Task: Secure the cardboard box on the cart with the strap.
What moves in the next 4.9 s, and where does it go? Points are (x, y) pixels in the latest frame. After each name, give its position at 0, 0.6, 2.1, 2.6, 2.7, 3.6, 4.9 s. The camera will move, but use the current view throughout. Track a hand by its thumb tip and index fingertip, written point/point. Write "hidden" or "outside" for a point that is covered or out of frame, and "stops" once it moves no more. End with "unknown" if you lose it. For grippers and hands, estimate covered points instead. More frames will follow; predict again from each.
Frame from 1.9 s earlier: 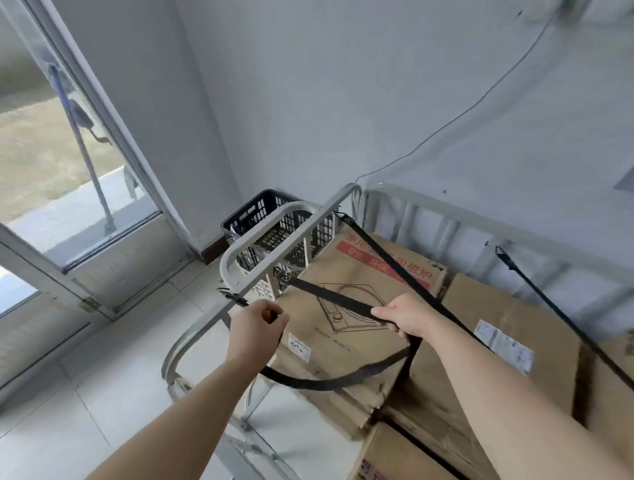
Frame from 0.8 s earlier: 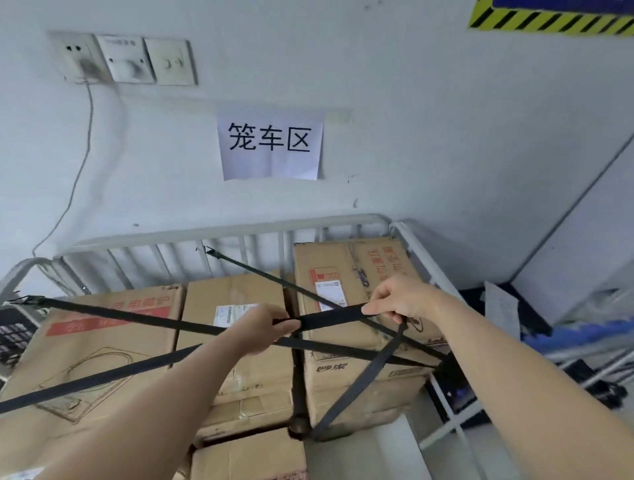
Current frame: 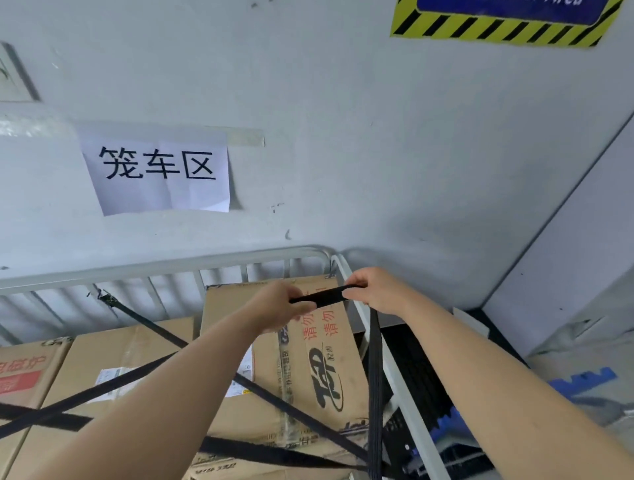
black elastic strap with hooks: (322, 296) (335, 272) (283, 259) (286, 249) (297, 253) (334, 274) (323, 301)
left hand: (315, 304)/(305, 315) (316, 274)/(312, 285) (276, 296)/(262, 307) (293, 272)/(269, 285) (300, 278)/(269, 292) (323, 267)/(325, 272) (343, 285)/(349, 288)
right hand: (342, 292)/(342, 293) (369, 294)/(373, 301) (370, 296)/(360, 300) (346, 260)/(340, 266) (338, 302)/(340, 302) (368, 284)/(368, 277) (345, 284)/(342, 272)

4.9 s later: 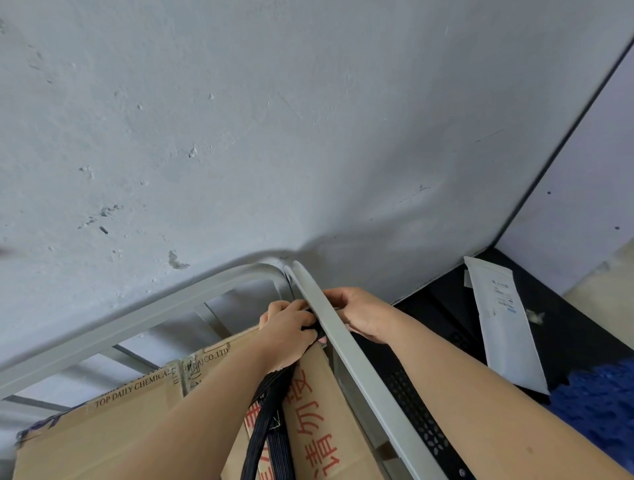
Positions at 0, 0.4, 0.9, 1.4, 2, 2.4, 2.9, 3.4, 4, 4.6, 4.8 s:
black elastic strap with hooks: (282, 376) (347, 317) (303, 344) (300, 345) (281, 364) (282, 365) (282, 369) (244, 431) (248, 402) (234, 394) (243, 391)
left hand: (314, 326)/(326, 324) (322, 332)/(317, 342) (282, 365)/(275, 358) (289, 358)/(283, 344) (384, 426)/(353, 363) (384, 427)/(364, 376) (364, 413)/(350, 422) outside outside outside (270, 460)/(281, 479)
right hand: (316, 327)/(305, 304) (354, 319)/(360, 321) (368, 350)/(396, 362) (367, 381)/(392, 383) (362, 418)/(369, 387) (361, 418)/(367, 390) (364, 416)/(363, 392) (371, 416)/(374, 409) (265, 417)/(276, 373) (316, 270)/(296, 262) (313, 323)/(294, 325)

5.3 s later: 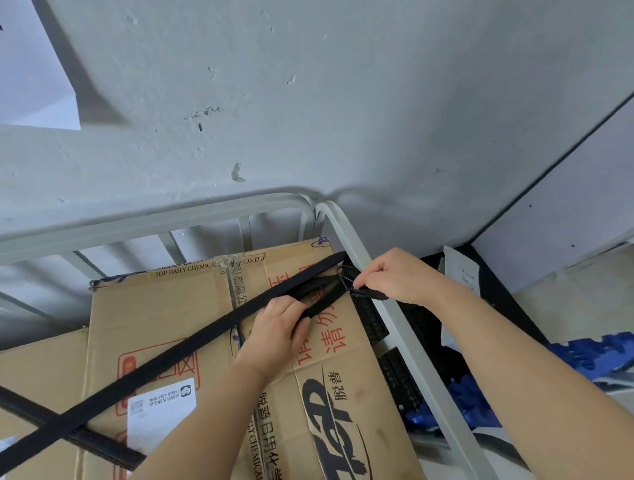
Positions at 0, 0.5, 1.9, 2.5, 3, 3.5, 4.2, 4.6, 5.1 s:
black elastic strap with hooks: (302, 276) (296, 276) (297, 286) (345, 292) (334, 302) (335, 305) (334, 303) (332, 303) (338, 302)
left hand: (310, 317)/(313, 314) (310, 322)/(305, 324) (335, 384)/(323, 389) (342, 270)/(342, 276) (339, 256)/(336, 254) (342, 273)/(346, 272) (341, 286)/(348, 280) (340, 261)/(323, 236) (349, 299)/(360, 293)
right hand: (362, 278)/(354, 288) (358, 261)/(340, 257) (353, 318)/(337, 300) (364, 310)/(364, 305) (362, 306)/(361, 302) stops

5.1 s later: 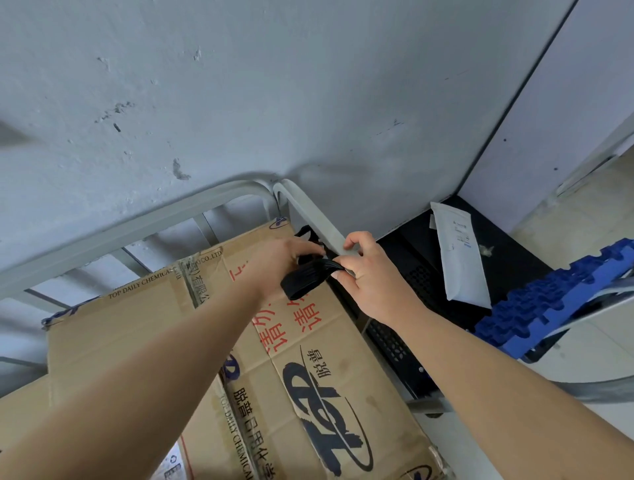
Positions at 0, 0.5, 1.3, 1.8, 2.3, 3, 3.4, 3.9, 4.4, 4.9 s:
black elastic strap with hooks: (307, 276) (307, 281) (307, 281) (305, 281) (308, 275) (283, 258) (248, 301) hidden hidden hidden
left hand: (318, 270)/(328, 261) (320, 248)/(309, 231) (302, 241)/(290, 234) (286, 229)/(290, 220) (300, 232)/(296, 240) (308, 294)/(330, 308) (243, 475)/outside unknown
right hand: (334, 270)/(333, 265) (336, 270)/(334, 266) (334, 270)/(332, 266) (335, 270)/(331, 265) (336, 269)/(334, 263) (340, 279)/(326, 265) (324, 316)/(313, 296) outside unknown

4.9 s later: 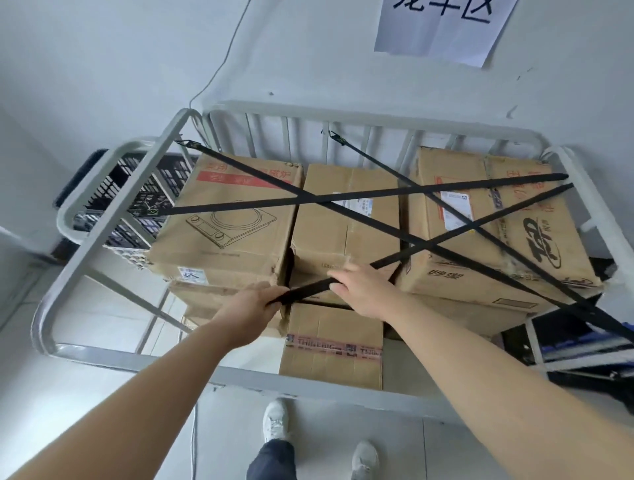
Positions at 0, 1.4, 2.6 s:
black elastic strap with hooks: (495, 182) (349, 191) (327, 195)
left hand: (280, 298)/(294, 295) (212, 341)/(213, 345) (190, 342)/(181, 360)
right hand: (331, 282)/(328, 271) (241, 339)/(241, 344) (230, 347)/(245, 353)

